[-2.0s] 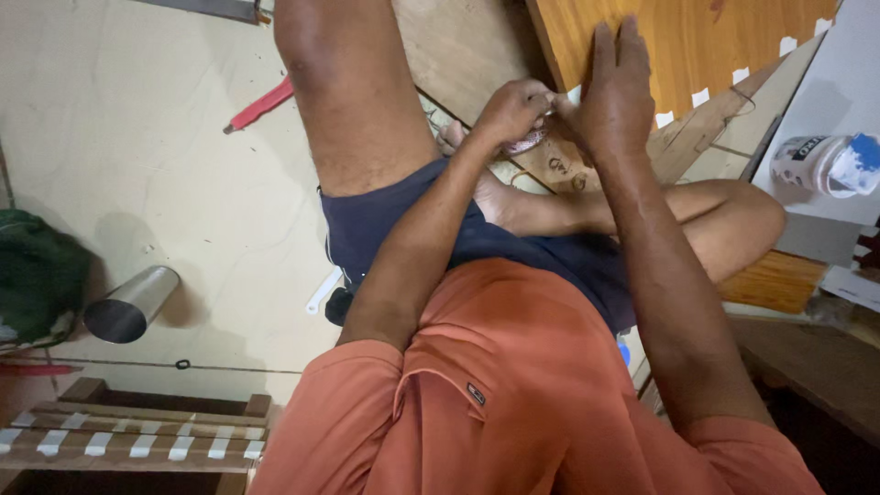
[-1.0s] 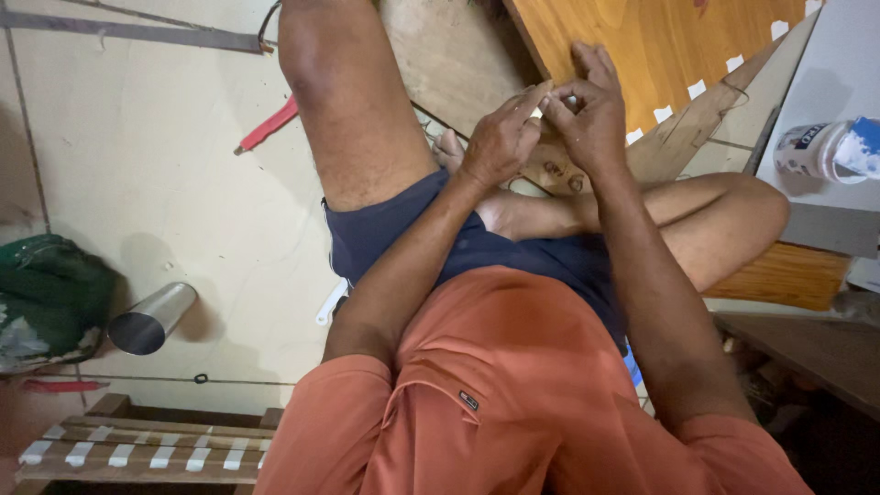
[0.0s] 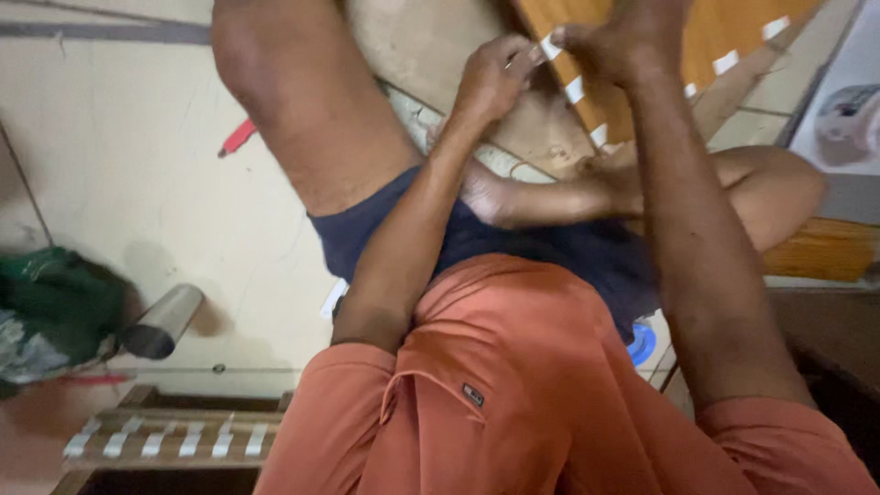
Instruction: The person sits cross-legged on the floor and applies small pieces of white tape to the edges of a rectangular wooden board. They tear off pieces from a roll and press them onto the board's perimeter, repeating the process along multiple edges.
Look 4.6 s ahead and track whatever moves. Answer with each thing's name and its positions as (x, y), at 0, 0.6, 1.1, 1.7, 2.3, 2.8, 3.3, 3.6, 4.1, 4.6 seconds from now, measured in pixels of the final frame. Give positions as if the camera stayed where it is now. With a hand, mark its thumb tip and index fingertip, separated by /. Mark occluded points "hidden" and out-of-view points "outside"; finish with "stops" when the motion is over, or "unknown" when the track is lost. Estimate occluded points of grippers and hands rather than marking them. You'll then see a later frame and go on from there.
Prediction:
rectangular wooden board: (694, 34) (694, 1) outside outside outside outside outside outside outside outside
roll of white tape: (518, 66) (522, 96) (512, 78) (522, 50) (498, 18) (502, 13) (510, 56) (509, 63) (512, 51) (544, 80)
left hand: (540, 49)/(534, 57) (541, 35)/(549, 48) (508, 30)/(514, 37) (526, 46)/outside outside/(513, 7) outside outside/(530, 2) outside/(526, 1) (509, 26)/(514, 20) (543, 87)/(566, 40)
right hand: (560, 38)/(615, 2) (554, 42)/outside outside (538, 15)/(544, 8) outside outside outside outside outside (556, 62)/(582, 11)

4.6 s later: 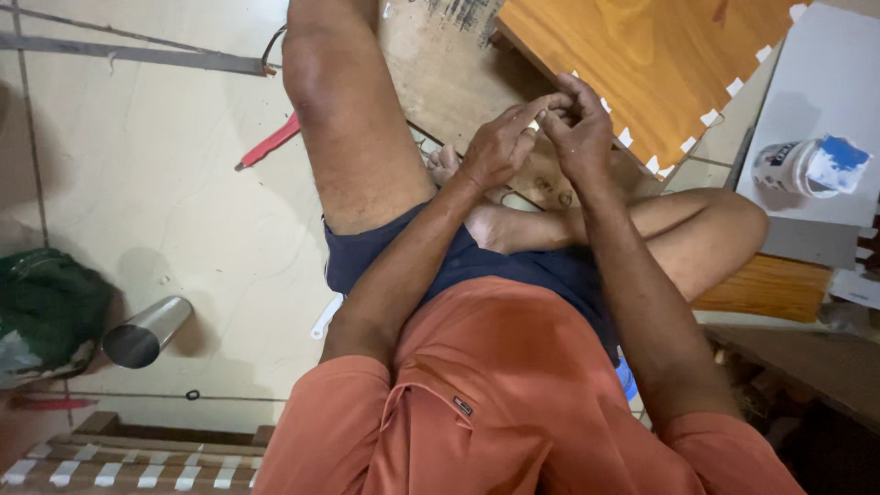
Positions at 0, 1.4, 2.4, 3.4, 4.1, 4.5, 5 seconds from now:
rectangular wooden board: (660, 55) (664, 49) (667, 33) (673, 27) (669, 19) (668, 24) (654, 29)
roll of white tape: (531, 128) (518, 114) (495, 88) (496, 61) (496, 74) (494, 92) (470, 112)
left hand: (531, 132)/(548, 95) (534, 70)/(527, 89) (498, 87)/(499, 72) (511, 45)/(507, 51) (506, 43)/(504, 60) (499, 45)/(509, 53) (471, 58)/(474, 77)
right hand: (540, 115)/(560, 77) (541, 73)/(552, 35) (535, 63)/(548, 16) (517, 27)/(536, 23) (523, 39)/outside (513, 41)/(526, 3) (504, 2)/outside

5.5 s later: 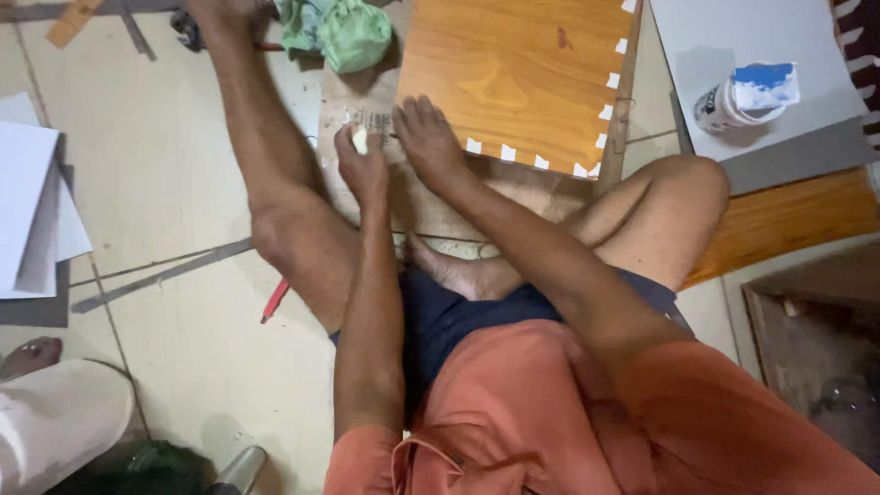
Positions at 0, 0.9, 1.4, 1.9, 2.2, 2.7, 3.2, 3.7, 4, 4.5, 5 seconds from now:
rectangular wooden board: (516, 69) (503, 107) (501, 145) (506, 158) (506, 158) (501, 158) (502, 148) (513, 149) (511, 151) (508, 119) (500, 121)
roll of white tape: (362, 140) (438, 216) (472, 219) (516, 234) (501, 216) (499, 216) (498, 214) (510, 222) (512, 231) (486, 208) (487, 193)
left hand: (371, 127)/(348, 119) (468, 207)/(444, 206) (492, 216)/(471, 198) (518, 240)/(509, 203) (512, 205)/(507, 201) (515, 205)/(513, 209) (514, 199)/(515, 210) (516, 193)/(518, 203) (516, 194)/(523, 201) (478, 194)/(487, 199) (485, 197)/(487, 168)
right hand: (406, 131)/(388, 97) (594, 104)/(580, 99) (548, 160)/(550, 147) (527, 223)/(530, 222) (524, 193)/(529, 192) (521, 187)/(551, 148) (524, 183)/(552, 149) (520, 197)/(527, 162) (527, 197)/(523, 168) (518, 175)/(516, 153) (496, 190)/(498, 170)

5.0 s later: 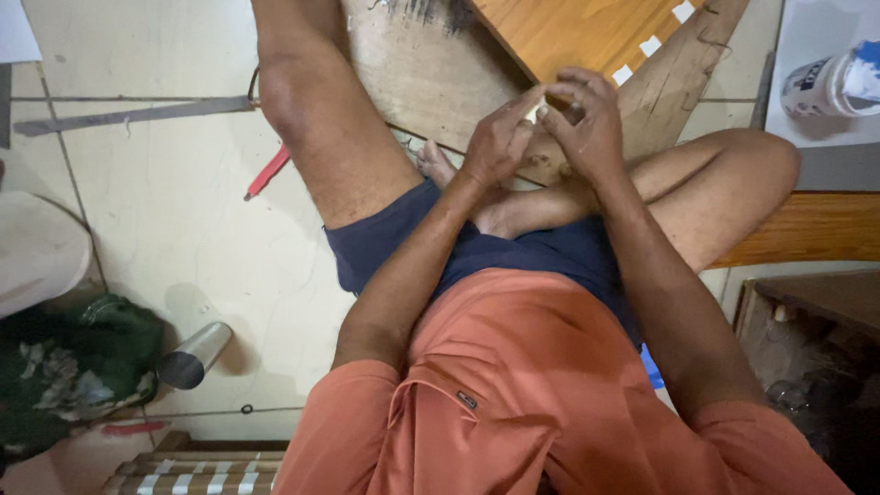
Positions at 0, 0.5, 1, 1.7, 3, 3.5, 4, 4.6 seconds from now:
rectangular wooden board: (577, 30) (577, 30) (566, 59) (615, 30) (612, 12) (633, 12) (626, 44) (626, 6)
roll of white tape: (531, 115) (521, 106) (511, 121) (524, 132) (500, 83) (497, 83) (503, 96) (511, 108)
left hand: (527, 120)/(540, 86) (532, 100)/(525, 91) (531, 106)/(530, 118) (536, 95)/(542, 102) (508, 81)/(498, 52) (513, 65)/(513, 75) (508, 73)/(513, 84) (515, 60)/(526, 68)
right hand: (543, 115)/(552, 92) (547, 85)/(559, 79) (544, 98)/(583, 40) (541, 99)/(566, 28) (523, 60)/(533, 57) (527, 55)/(561, 25) (523, 57)/(566, 16) (524, 59)/(534, 7)

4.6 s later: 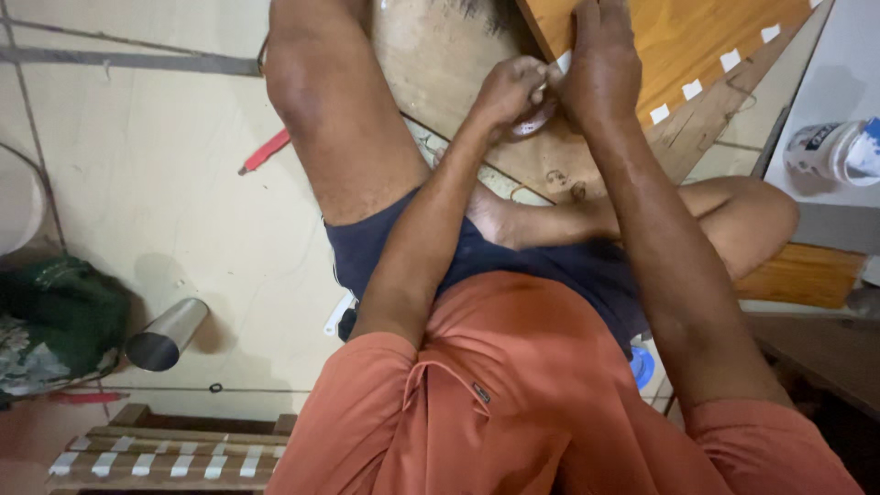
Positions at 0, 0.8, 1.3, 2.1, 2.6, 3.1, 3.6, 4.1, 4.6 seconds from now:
rectangular wooden board: (674, 41) (673, 13) (673, 13) (676, 36) (676, 6) (684, 0) outside (687, 25) (670, 46)
roll of white tape: (532, 115) (524, 74) (517, 50) (513, 83) (514, 80) (519, 88) (512, 96) (526, 85) (547, 98)
left hand: (546, 67)/(554, 78) (526, 78)/(528, 40) (527, 44)/(519, 27) (524, 51)/(525, 68) (533, 29)/(537, 45) (541, 28)/(548, 40) (521, 37)/(527, 50) (533, 80)/(533, 64) (546, 106)/(547, 55)
right hand: (557, 71)/(581, 21) (544, 66)/(563, 7) (541, 20)/(553, 15) (543, 37)/(575, 21) (536, 32)/(568, 1) (538, 32)/outside (546, 2)/outside (597, 74)/(596, 30) (566, 87)/(571, 88)

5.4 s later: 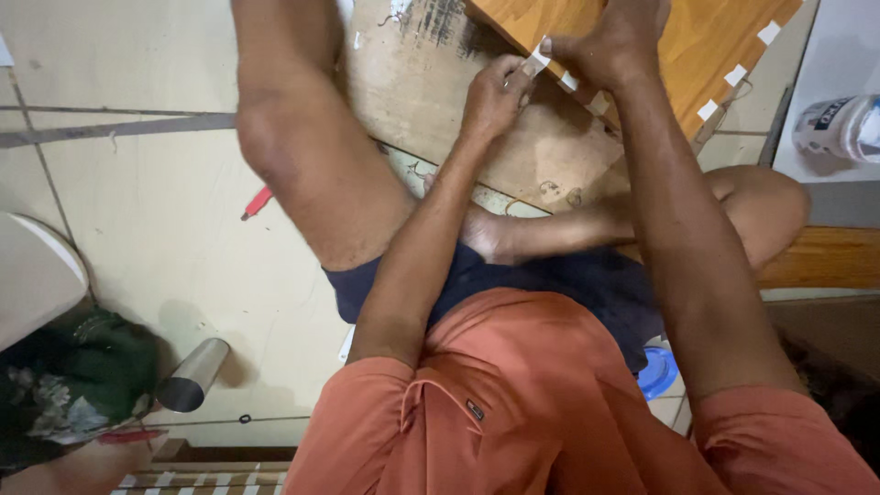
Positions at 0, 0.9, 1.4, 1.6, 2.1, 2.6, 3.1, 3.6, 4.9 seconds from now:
rectangular wooden board: (667, 41) (673, 29) (667, 28) (659, 14) (671, 5) (671, 5) (673, 46) outside outside
roll of white tape: (517, 83) (520, 103) (517, 111) (510, 106) (512, 72) (491, 42) (498, 73) (497, 74) (490, 24)
left hand: (531, 67)/(532, 80) (533, 54)/(543, 65) (518, 64)/(528, 75) (510, 70)/(518, 72) (517, 72)/(522, 22) (505, 25)/(502, 28) (504, 39)/(504, 58) (503, 21)/(506, 40) (490, 28)/outside
right hand: (550, 42)/(594, 10) (554, 46)/(564, 1) (550, 33)/outside (559, 4)/outside (521, 50)/(528, 31) outside (514, 30)/(553, 36) (508, 20)/outside (482, 5)/outside

